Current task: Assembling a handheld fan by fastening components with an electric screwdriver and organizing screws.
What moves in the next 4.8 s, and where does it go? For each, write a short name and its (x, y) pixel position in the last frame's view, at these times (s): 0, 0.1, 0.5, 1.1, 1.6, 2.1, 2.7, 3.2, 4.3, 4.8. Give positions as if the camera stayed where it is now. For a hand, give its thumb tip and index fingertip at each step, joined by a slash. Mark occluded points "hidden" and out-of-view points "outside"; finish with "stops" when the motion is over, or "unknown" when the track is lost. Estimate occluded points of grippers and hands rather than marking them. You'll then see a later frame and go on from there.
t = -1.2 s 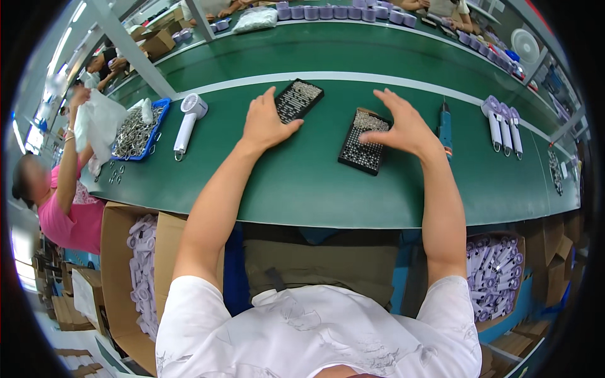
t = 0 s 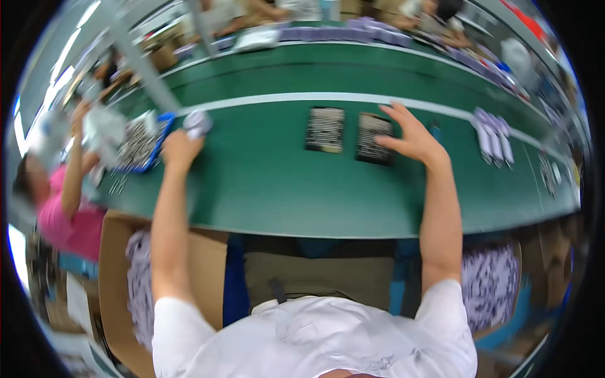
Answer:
white and lilac handheld fan: (192, 132) (193, 132) (204, 118) (285, 95) (275, 111) (285, 113) (290, 118) (283, 114) (300, 131) (300, 129)
teal electric screwdriver: (435, 134) (435, 134) (435, 134) (435, 149) (386, 65) (310, 84) (336, 89) (325, 89) (346, 101) (344, 108)
left hand: (200, 135)/(186, 138) (196, 142)/(182, 145) (205, 121)/(205, 132) (288, 97)/(306, 97) (287, 110)/(294, 122) (303, 116)/(298, 132) (303, 120)/(298, 137) (285, 118)/(295, 130) (317, 142)/(316, 150) (318, 142)/(317, 149)
right hand: (384, 144)/(387, 108) (402, 131)/(403, 105) (457, 165)/(440, 144) (447, 149)/(442, 132) (454, 55)/(428, 44) (399, 77)/(387, 79) (374, 81)/(364, 84) (369, 82)/(360, 86) (379, 85)/(351, 83) (362, 95)/(332, 92)

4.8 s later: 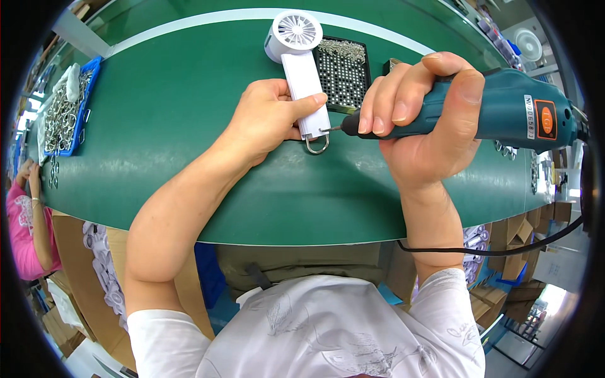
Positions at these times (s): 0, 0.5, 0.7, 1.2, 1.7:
white and lilac handheld fan: (302, 76) (302, 76) (304, 77) (303, 73) (298, 51)
teal electric screwdriver: (468, 110) (460, 110) (455, 118) (453, 110) (458, 76)
left hand: (324, 95)/(317, 101) (325, 96)/(317, 103) (325, 97)/(317, 105) (326, 93)/(320, 100) (288, 102)/(260, 76)
right hand: (488, 89)/(426, 46) (435, 73)/(408, 65) (427, 90)/(394, 80) (402, 79)/(380, 89) (427, 45)/(411, 37)

